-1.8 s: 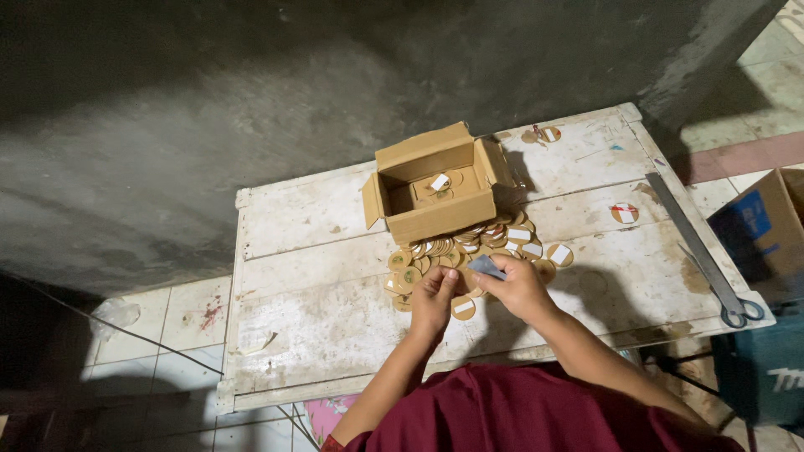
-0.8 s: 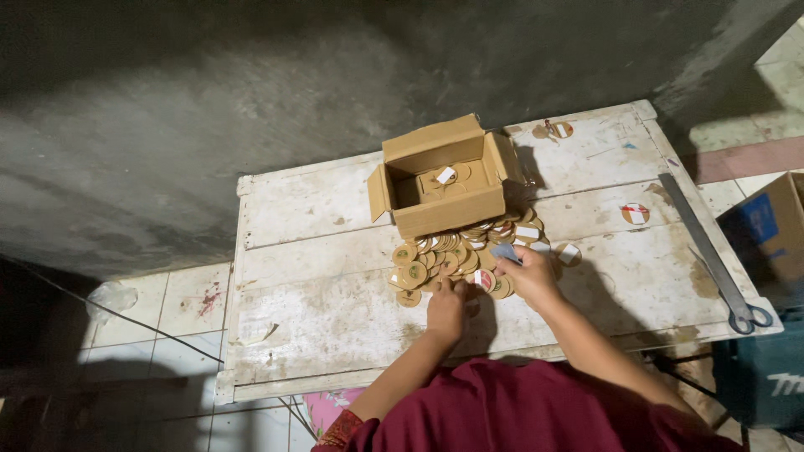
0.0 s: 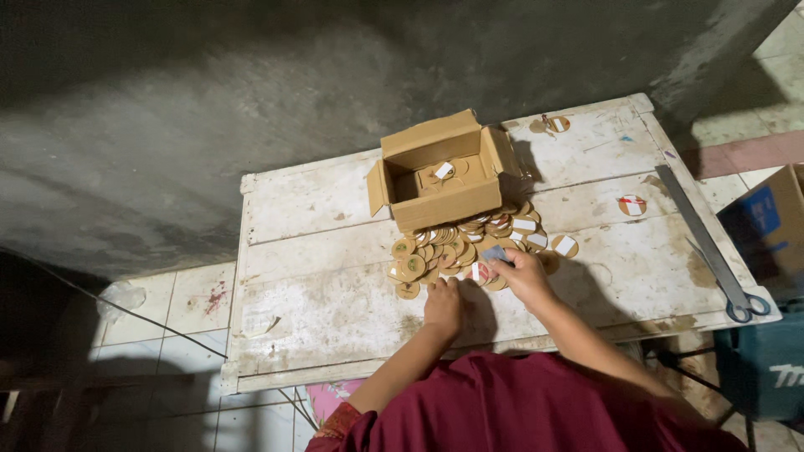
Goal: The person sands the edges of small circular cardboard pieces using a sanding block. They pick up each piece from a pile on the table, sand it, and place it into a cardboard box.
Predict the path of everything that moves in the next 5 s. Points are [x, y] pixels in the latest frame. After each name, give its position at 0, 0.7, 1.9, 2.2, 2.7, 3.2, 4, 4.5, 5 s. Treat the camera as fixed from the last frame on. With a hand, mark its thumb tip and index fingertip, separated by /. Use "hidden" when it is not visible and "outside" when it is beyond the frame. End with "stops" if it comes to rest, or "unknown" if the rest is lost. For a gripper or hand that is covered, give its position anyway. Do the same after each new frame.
small grey sanding block: [494, 255] [489, 257] [471, 254] [469, 256] [479, 239] [476, 243] [477, 245] [474, 251] [466, 259]
cardboard disc with white label: [465, 283] [466, 267] [465, 264] [465, 264] [469, 258] [466, 258] [464, 257] stops
left hand: [459, 307]/[454, 291] [467, 251]/[463, 254] [464, 264]/[469, 238] [464, 264]/[470, 239] [464, 265]/[470, 241] [460, 263]/[466, 237] [458, 267]/[462, 240] [457, 262]/[461, 236] [455, 257]/[461, 234]
right hand: [489, 261]/[489, 269] [482, 263]/[482, 260] [479, 271]/[467, 262] [476, 270]/[461, 261] [490, 253]/[473, 242] [483, 261]/[468, 250] [485, 259]/[471, 252] [480, 268]/[470, 258] [466, 274]/[460, 266]

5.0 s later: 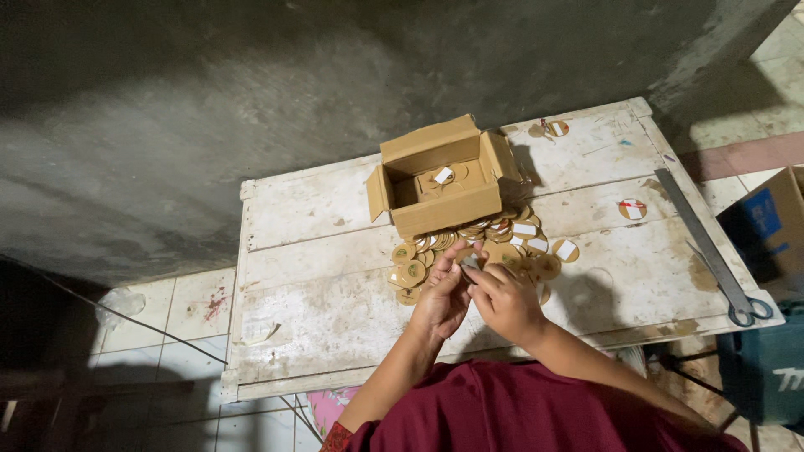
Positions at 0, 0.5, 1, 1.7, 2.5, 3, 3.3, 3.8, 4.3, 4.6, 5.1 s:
small grey sanding block: [470, 265] [475, 260] [483, 255] [470, 268] [469, 269] [476, 260] [467, 270] [474, 258] [481, 249] stops
left hand: [459, 263]/[464, 239] [458, 267]/[464, 243] [457, 267]/[462, 245] [457, 265]/[461, 243] [453, 264]/[457, 242] [450, 263]/[454, 240] [450, 264]/[455, 241] [453, 265]/[456, 241] [459, 269]/[461, 246] [461, 268]/[467, 241] [467, 274]/[473, 255]
right hand: [470, 280]/[464, 272] [480, 280]/[470, 269] [490, 268]/[477, 261] [473, 281]/[464, 276] [476, 280]/[465, 278] [485, 275]/[472, 270] [476, 284]/[458, 277] [482, 271]/[471, 263] [485, 264]/[476, 258] [486, 263]/[470, 255] [487, 263]/[469, 252]

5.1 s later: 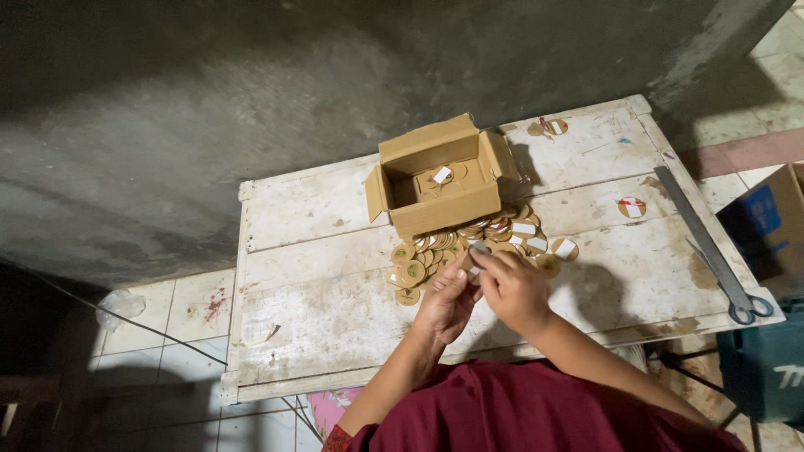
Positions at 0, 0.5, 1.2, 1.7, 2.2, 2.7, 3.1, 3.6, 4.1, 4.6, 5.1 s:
small grey sanding block: [479, 249] [469, 262] [473, 259] [467, 267] [477, 256] [482, 253] [479, 255] [481, 249] [477, 270] [476, 252] [470, 259]
left hand: [466, 274]/[472, 255] [463, 269]/[468, 244] [460, 269]/[465, 244] [455, 268]/[454, 238] [452, 265]/[454, 241] [451, 267]/[454, 247] [450, 265]/[452, 245] [452, 261]/[457, 238] [457, 261]/[463, 247] [448, 262]/[466, 241] [464, 271]/[472, 247]
right hand: [486, 263]/[468, 252] [474, 279]/[461, 271] [480, 277]/[466, 267] [466, 284]/[462, 275] [484, 275]/[472, 265] [488, 268]/[473, 258] [482, 273]/[475, 266] [488, 263]/[473, 254] [478, 277]/[472, 257] [487, 271]/[472, 260] [481, 278]/[464, 266]

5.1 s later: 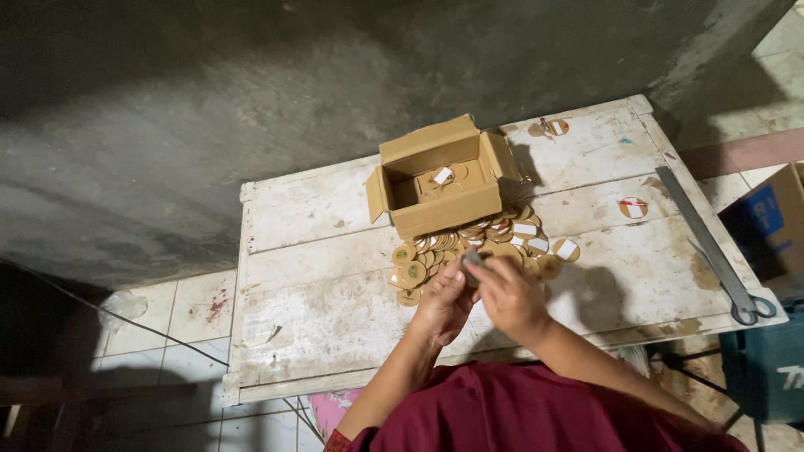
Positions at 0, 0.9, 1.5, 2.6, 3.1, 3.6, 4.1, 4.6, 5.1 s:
small grey sanding block: [471, 260] [484, 249] [469, 271] [479, 258] [470, 271] [467, 273] [469, 268] [483, 247] [482, 247]
left hand: [465, 272]/[473, 248] [464, 273]/[473, 246] [458, 270]/[465, 244] [454, 268]/[459, 243] [450, 265]/[458, 239] [452, 265]/[460, 242] [458, 268]/[468, 242] [463, 271]/[471, 248] [464, 270]/[473, 248]
right hand: [482, 279]/[465, 267] [494, 264]/[475, 254] [472, 286]/[463, 278] [486, 275]/[470, 263] [480, 285]/[463, 279] [478, 287]/[462, 281] [475, 283]/[460, 273] [493, 265]/[477, 252] [488, 265]/[474, 253]

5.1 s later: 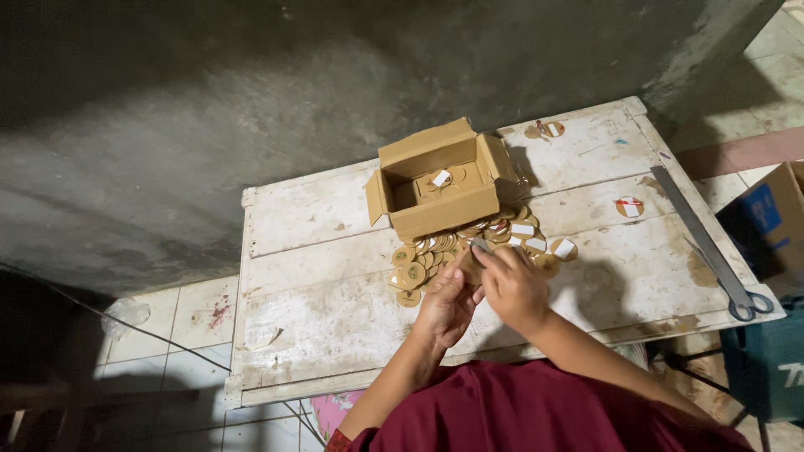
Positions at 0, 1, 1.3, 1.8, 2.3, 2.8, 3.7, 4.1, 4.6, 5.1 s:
small grey sanding block: [480, 246] [473, 257] [464, 267] [469, 260] [473, 258] [468, 265] [474, 259] [470, 264] [476, 252] [474, 253]
left hand: [462, 269]/[471, 248] [460, 266]/[470, 245] [457, 266]/[466, 244] [455, 268]/[465, 245] [457, 269]/[459, 241] [452, 269]/[453, 246] [448, 268]/[450, 246] [447, 267]/[451, 244] [450, 268]/[455, 244] [452, 269]/[458, 244]
right hand: [486, 264]/[472, 252] [484, 274]/[469, 262] [466, 286]/[454, 270] [478, 279]/[464, 267] [484, 275]/[465, 264] [479, 278]/[462, 270] [487, 277]/[470, 268] [486, 279]/[466, 270] [488, 267]/[473, 258] [481, 268]/[464, 254]

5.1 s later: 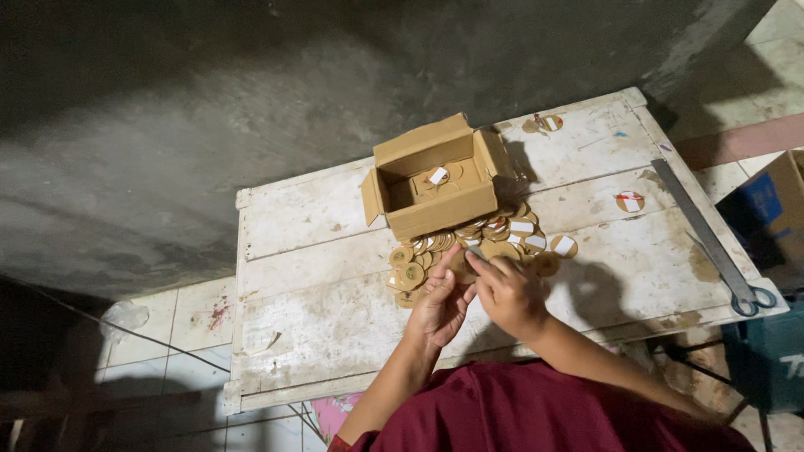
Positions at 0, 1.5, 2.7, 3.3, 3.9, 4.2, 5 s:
small grey sanding block: [474, 255] [483, 249] [481, 267] [487, 273] [484, 266] [475, 263] [486, 262]
cardboard disc with white label: [461, 265] [469, 268] [473, 275] [477, 272] [473, 258] [476, 253] [473, 272]
left hand: [452, 271]/[458, 244] [461, 270]/[468, 250] [462, 273]/[468, 251] [469, 271]/[474, 247] [462, 260]/[468, 237] [462, 258]/[467, 236] [460, 277]/[466, 255]
right hand: [482, 270]/[464, 256] [487, 268]/[474, 252] [488, 288]/[475, 272] [490, 290]/[475, 274] [489, 285]/[471, 267] [477, 283]/[460, 272] [489, 280]/[476, 267]

